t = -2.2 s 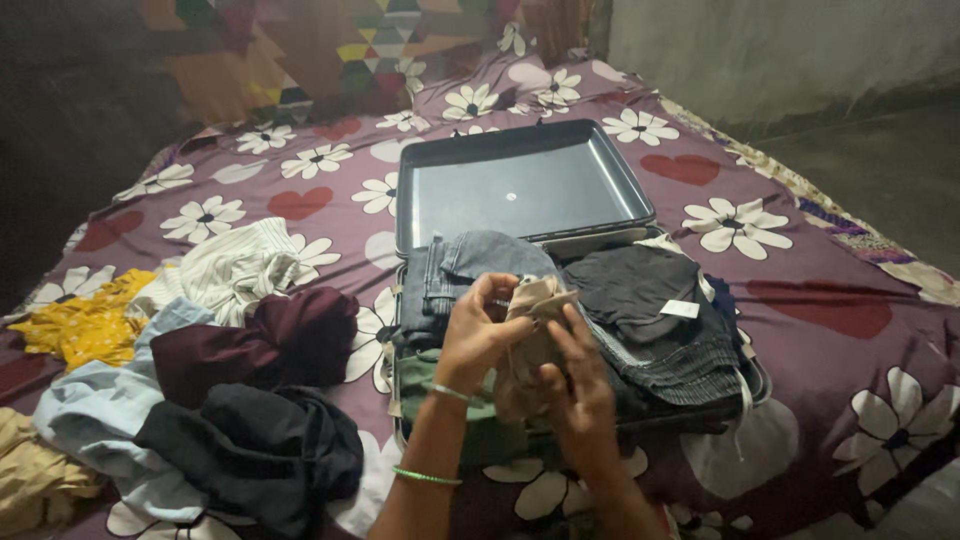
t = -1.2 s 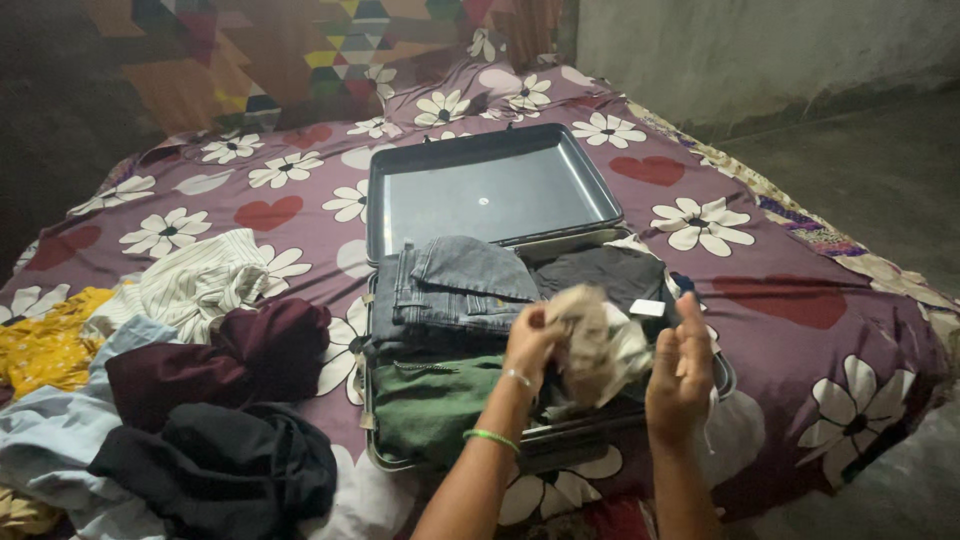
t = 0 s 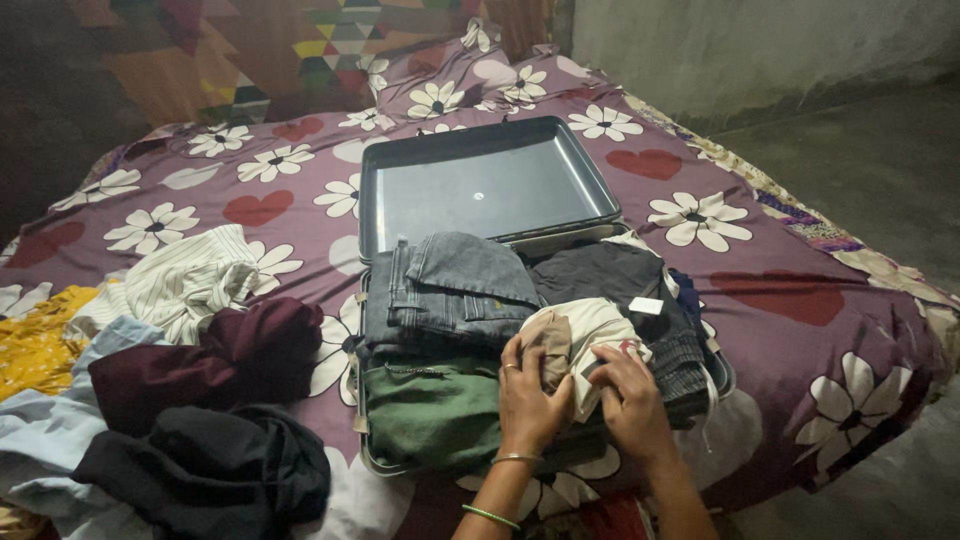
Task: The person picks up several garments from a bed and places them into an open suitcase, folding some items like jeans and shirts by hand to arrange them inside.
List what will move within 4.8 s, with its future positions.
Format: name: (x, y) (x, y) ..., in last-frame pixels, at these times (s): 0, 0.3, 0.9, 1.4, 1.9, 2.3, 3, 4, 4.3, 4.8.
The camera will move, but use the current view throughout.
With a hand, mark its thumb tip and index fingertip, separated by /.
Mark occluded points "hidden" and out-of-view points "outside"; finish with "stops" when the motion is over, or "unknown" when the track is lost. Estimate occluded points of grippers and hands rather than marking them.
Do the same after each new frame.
brown and cream shirt with striped trim: (579, 348) (563, 349) (553, 369) (551, 363) (595, 341) (608, 344) (609, 334) (550, 328) (543, 334) (545, 337)
left hand: (567, 379)/(538, 350) (500, 374)/(496, 369) (494, 426)/(469, 393) (536, 457)/(538, 415) (529, 440)/(537, 417) (580, 440)/(581, 380) (562, 383)/(592, 354) (441, 365)/(472, 329) (499, 356)/(516, 314) (508, 330)/(507, 303)
right hand: (605, 386)/(598, 378) (611, 390)/(604, 381) (567, 427)/(563, 369) (583, 382)/(581, 353) (705, 285)/(701, 286) (721, 308)/(736, 299) (685, 315)/(662, 275) (716, 293)/(734, 274) (690, 279)/(694, 255) (622, 303)/(611, 288)

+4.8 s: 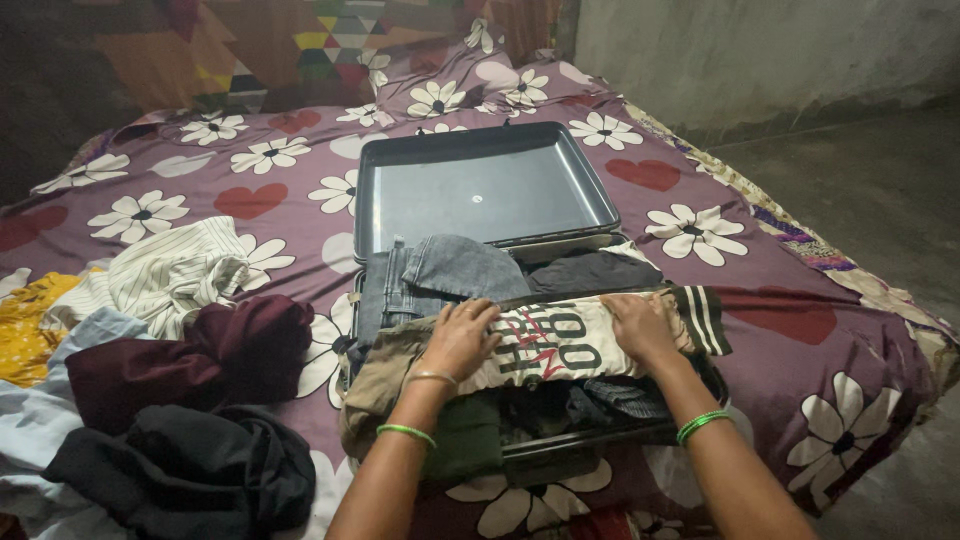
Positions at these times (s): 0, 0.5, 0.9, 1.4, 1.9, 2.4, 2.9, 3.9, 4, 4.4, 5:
brown and cream shirt with striped trim: (534, 345) (532, 344) (545, 351) (548, 366) (549, 379) (551, 390) (554, 398) (540, 403) (542, 407) (551, 413) (552, 422)
left hand: (498, 336)/(497, 309) (509, 341)/(516, 302) (511, 373)/(530, 335) (499, 425)/(509, 413) (506, 456)/(519, 430) (490, 429)/(496, 399) (518, 510)/(519, 481) (479, 328)/(488, 318) (489, 335)/(494, 325) (511, 362)/(511, 360) (517, 379)/(518, 330)
right hand: (613, 313)/(603, 297) (641, 328)/(634, 318) (689, 389)/(674, 370) (706, 415)/(691, 388) (704, 413)/(689, 397) (631, 368)/(613, 349) (709, 445)/(698, 426) (603, 311)/(589, 286) (593, 324)/(580, 301) (597, 314)/(579, 297) (615, 313)/(604, 307)

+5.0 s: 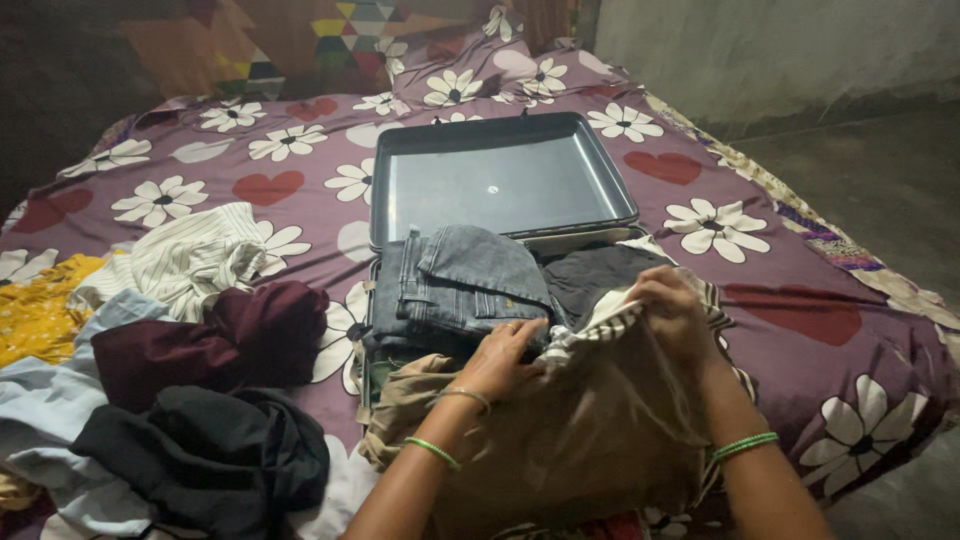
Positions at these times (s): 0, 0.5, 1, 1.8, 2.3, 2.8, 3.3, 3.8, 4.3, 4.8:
brown and cream shirt with striped trim: (576, 414) (592, 411) (579, 371) (579, 382) (570, 389) (573, 393) (572, 390) (567, 390) (548, 299) (498, 316)
left hand: (541, 369)/(544, 320) (549, 370)/(560, 345) (476, 270)/(487, 233) (447, 367)/(444, 355) (342, 339)/(328, 339) (405, 382)/(380, 361) (490, 491)/(450, 476) (470, 466)/(456, 436) (398, 206)/(384, 181) (430, 104)/(421, 55)
right hand: (645, 306)/(634, 300) (694, 285)/(685, 281) (669, 245)/(658, 228) (571, 308)/(561, 291) (463, 352)/(445, 329) (517, 346)/(498, 320) (506, 337)/(473, 323) (533, 309)/(515, 282) (684, 100)/(695, 104) (563, 225)/(547, 154)

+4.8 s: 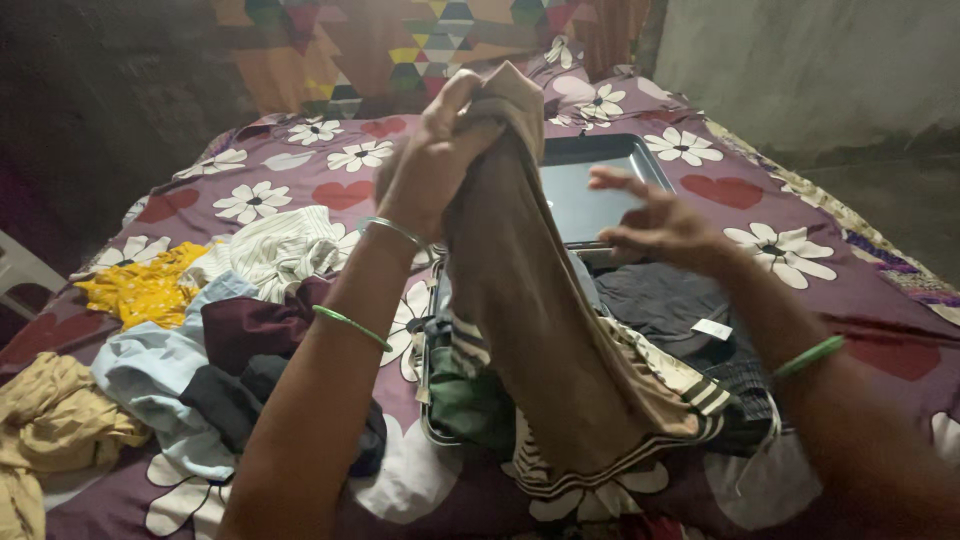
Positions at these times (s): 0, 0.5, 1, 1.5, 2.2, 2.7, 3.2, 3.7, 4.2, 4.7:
brown and cream shirt with striped trim: (543, 315) (527, 298) (586, 200) (586, 239) (498, 234) (368, 182) (281, 111) (341, 228) (349, 244) (353, 257)
left hand: (496, 129)/(491, 89) (438, 98)/(442, 55) (351, 50)/(346, 43) (432, 125)/(432, 95) (355, 134)/(373, 121) (242, 65)/(240, 78) (238, 107)/(215, 84) (322, 251)/(325, 239) (340, 295)/(344, 270) (369, 297)/(367, 274)
right hand: (607, 238)/(595, 175) (571, 296)/(553, 273) (787, 39)/(777, 46) (700, 71)/(699, 61) (554, 56)/(552, 37) unknown

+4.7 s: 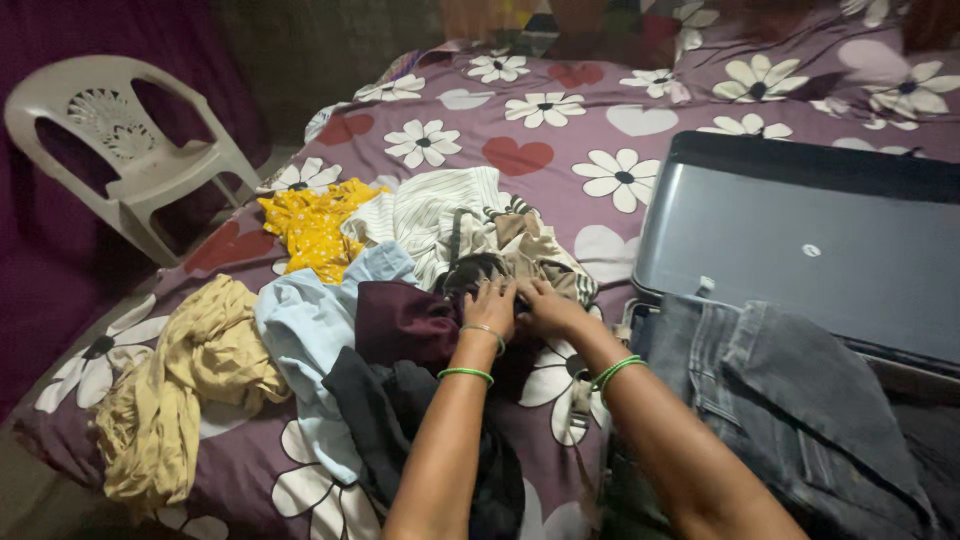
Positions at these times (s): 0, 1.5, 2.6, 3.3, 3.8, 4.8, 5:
faded gray jeans: (783, 408) (783, 408) (783, 408) (742, 408) (782, 416) (757, 414) (777, 415)
left hand: (509, 311)/(511, 281) (721, 458)/(741, 404) (675, 407)/(637, 359) (681, 408)/(647, 365) (692, 405)/(667, 364) (665, 403)/(637, 373) (664, 403)/(636, 376)
right hand: (521, 320)/(519, 281) (732, 476)/(748, 419) (706, 467)/(745, 399) (813, 391)/(814, 377) (910, 412)/(909, 402) (882, 396)/(895, 379) (957, 430)/outside

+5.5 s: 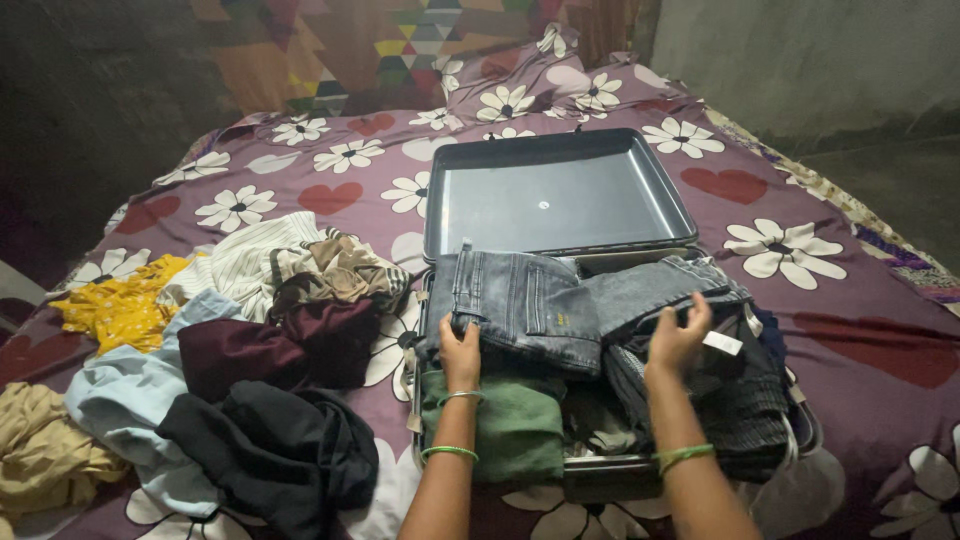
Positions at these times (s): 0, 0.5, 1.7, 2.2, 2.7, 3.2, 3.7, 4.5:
faded gray jeans: (537, 309) (527, 305) (557, 294) (581, 301) (588, 303) (588, 310) (523, 303) (490, 304)
left hand: (472, 323)/(450, 311) (458, 308)/(461, 295) (436, 319)/(449, 310) (417, 352)/(431, 343) (445, 346)/(460, 334) (462, 324)/(481, 305) (516, 327)/(516, 315) (424, 346)/(425, 336)
right hand: (665, 309)/(692, 295) (529, 343)/(543, 313) (614, 288)/(628, 277) (670, 294)/(687, 288) (689, 325)/(694, 321) (661, 320)/(692, 308) (548, 360)/(529, 323) (693, 321)/(699, 314)

